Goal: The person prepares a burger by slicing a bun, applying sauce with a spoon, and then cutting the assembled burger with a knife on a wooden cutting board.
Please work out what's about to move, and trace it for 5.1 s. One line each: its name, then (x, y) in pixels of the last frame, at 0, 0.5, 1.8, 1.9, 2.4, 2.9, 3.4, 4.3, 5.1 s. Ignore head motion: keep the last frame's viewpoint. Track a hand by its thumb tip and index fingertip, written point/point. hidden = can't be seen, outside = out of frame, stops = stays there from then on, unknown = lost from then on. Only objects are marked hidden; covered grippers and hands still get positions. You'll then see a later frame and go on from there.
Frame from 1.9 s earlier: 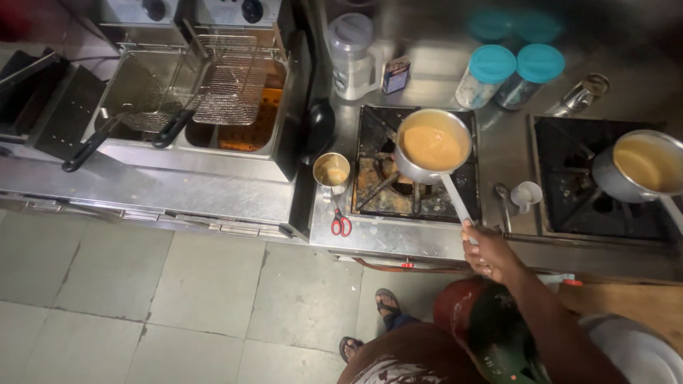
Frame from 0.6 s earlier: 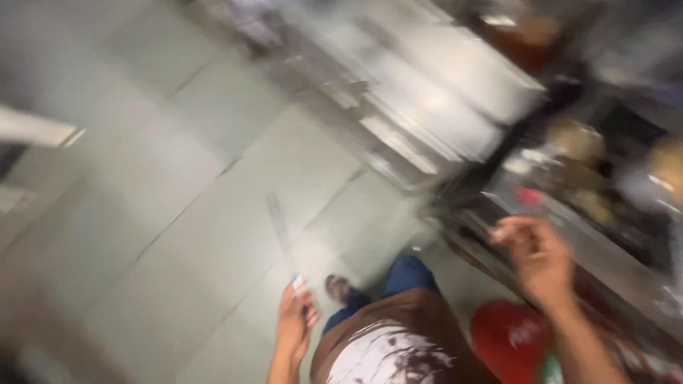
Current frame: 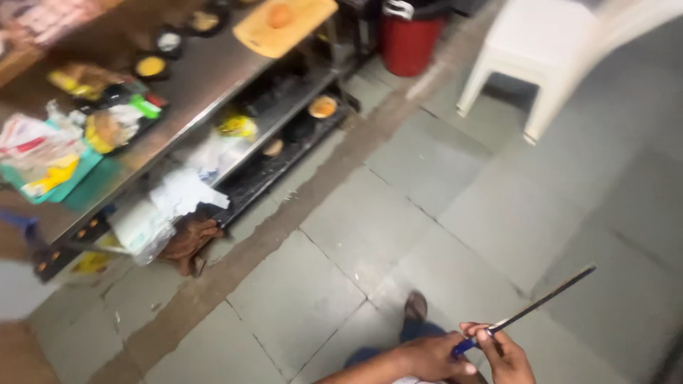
long knife with blue handle: (518, 315) (402, 106) outside outside outside outside outside outside (326, 4)
wooden cutting board with slot handle: (284, 21) (284, 21) (308, 9) (304, 10) stops
burger bun half: (280, 15) (280, 15) (298, 6) (294, 7) (292, 9) outside outside outside (303, 3)
left hand: (472, 370)/(465, 338) (331, 217)/(332, 215) outside outside (327, 2)/outside outside outside outside (312, 2)/(297, 3)
right hand: (480, 330)/(471, 326) (425, 126)/(418, 139) outside outside outside outside outside outside outside

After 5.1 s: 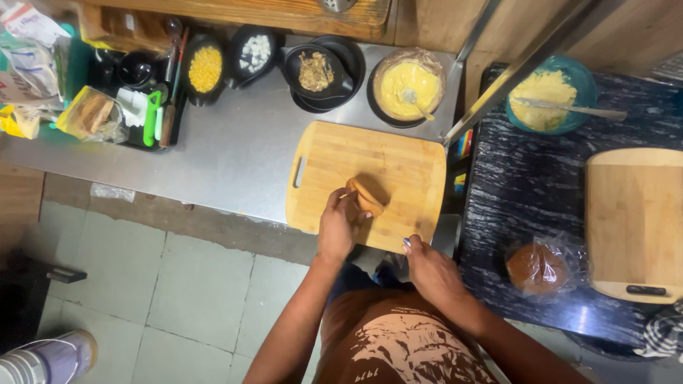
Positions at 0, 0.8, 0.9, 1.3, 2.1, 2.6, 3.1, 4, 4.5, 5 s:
long knife with blue handle: (388, 225) (388, 223) (396, 228) (396, 228) (391, 226) (392, 225) (391, 220) (435, 244) (429, 216) (409, 200)
burger bun half: (362, 199) (365, 200) (368, 200) (364, 197) (364, 200) (363, 201) (364, 200) (383, 179) (346, 180) (338, 188)
left hand: (369, 214)/(355, 192) (369, 210)/(360, 197) (369, 210)/(360, 195) (366, 209)/(356, 195) (361, 213)/(364, 189) (359, 213)/(362, 190) (362, 211)/(361, 190) (388, 203)/(394, 167) (347, 180)/(346, 165) (329, 187)/(317, 181)
right hand: (408, 249)/(414, 243) (410, 246)/(413, 241) (416, 251)/(419, 247) (413, 248)/(417, 246) (409, 247)/(412, 244) (409, 245)/(410, 241) (411, 243)/(411, 235) (458, 298)/(463, 300) (435, 262)/(444, 252) (416, 230)/(424, 205)

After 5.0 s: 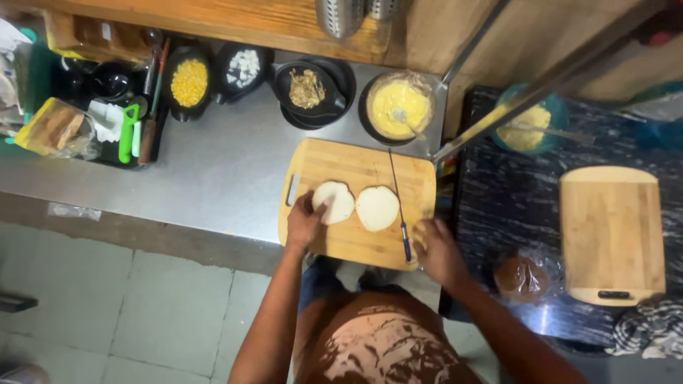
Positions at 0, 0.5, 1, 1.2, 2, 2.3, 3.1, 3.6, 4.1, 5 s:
burger bun half: (333, 202) (329, 207) (296, 214) (281, 222) (291, 206) (294, 199) (307, 186) (316, 193) (306, 201) (295, 202)
metal spoon: (409, 125) (403, 127) (399, 109) (384, 112) (390, 126) (392, 126) (348, 162) (345, 195) (342, 190) (326, 179)
left hand: (325, 201)/(311, 194) (320, 214)/(311, 203) (289, 224)/(291, 205) (278, 227)/(284, 206) (244, 198)/(287, 186) (250, 187)/(293, 178) (270, 174)/(308, 163) (278, 176)/(317, 167) (275, 186)/(307, 169) (270, 194)/(303, 168)
right hand: (413, 241)/(420, 217) (412, 131)/(418, 122) (411, 106)/(411, 102) (400, 126)/(394, 116) (405, 141)/(403, 128) (406, 144)/(402, 130) (396, 178)/(391, 167) (387, 189)/(379, 185) (378, 183)/(370, 178) (355, 159)/(340, 157)

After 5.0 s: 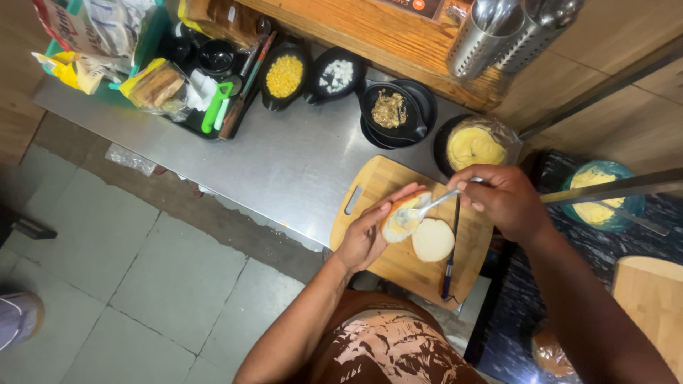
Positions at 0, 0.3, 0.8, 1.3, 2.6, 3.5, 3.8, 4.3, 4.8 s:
burger bun half: (406, 217) (400, 213) (328, 219) (259, 306) outside outside outside outside outside
metal spoon: (433, 203) (439, 215) (364, 230) (299, 243) outside outside outside outside outside
left hand: (389, 203)/(418, 187) (375, 198)/(406, 182) (300, 228)/(316, 209) (222, 329)/(240, 292) outside outside outside outside outside

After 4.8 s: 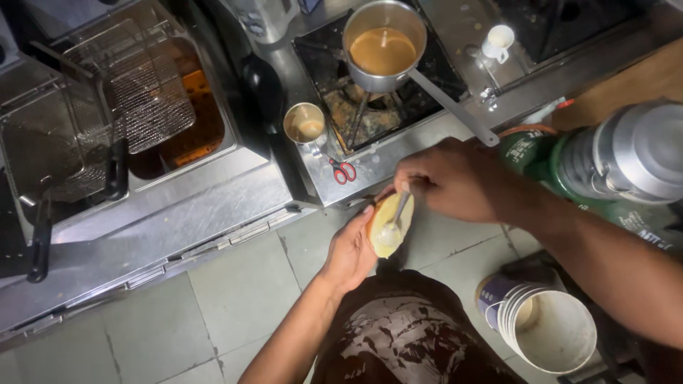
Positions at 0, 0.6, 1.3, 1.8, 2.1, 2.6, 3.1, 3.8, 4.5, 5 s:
burger bun half: (391, 223) (382, 215) (391, 221) (392, 209) (393, 206) (379, 204) (361, 213) (385, 231) (378, 186) (365, 187)
metal spoon: (398, 212) (440, 188) (426, 203) (458, 192) (430, 189) (398, 194) (383, 211) (406, 229) (401, 198) (408, 219)
left hand: (368, 208)/(394, 190) (352, 201)/(382, 193) (358, 210)/(383, 198) (359, 196)/(387, 183) (357, 193)/(385, 179) (347, 191)/(375, 178) (331, 206)/(363, 185) (354, 225)/(374, 199) (357, 175)/(379, 158) (346, 175)/(371, 163)
right hand: (407, 186)/(401, 183) (479, 178)/(466, 169) (463, 214)/(454, 205) (501, 201)/(491, 189) (473, 198)/(465, 189) (438, 195)/(430, 187) (411, 218)/(409, 198) (499, 184)/(496, 181) (612, 92)/(599, 101) (633, 101)/(614, 109)

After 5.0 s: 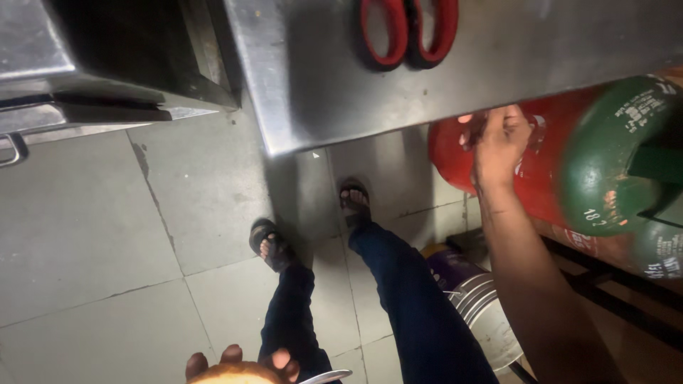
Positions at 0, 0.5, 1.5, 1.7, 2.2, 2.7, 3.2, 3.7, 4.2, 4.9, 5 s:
burger bun half: (237, 374) (227, 380) outside outside outside outside (122, 376) (81, 365) (105, 338) (88, 357) (93, 354)
metal spoon: (323, 377) (311, 377) outside outside outside outside (150, 352) (116, 342) (138, 315) (125, 334) (130, 327)
left hand: (195, 376)/(225, 325) outside/(223, 340) outside/(260, 360) outside outside outside outside/(78, 347) outside/(41, 342) (34, 366)/(68, 309) outside/(45, 338) (30, 374)/(66, 316)
right hand: (499, 96)/(481, 109) (496, 103)/(481, 114) (377, 286)/(366, 277) (363, 331)/(342, 314) (231, 163)/(248, 159) (243, 116)/(262, 136) (289, 139)/(300, 156) (296, 161)/(290, 152) (307, 123)/(310, 142) (262, 131)/(278, 151) (263, 129)/(281, 151)

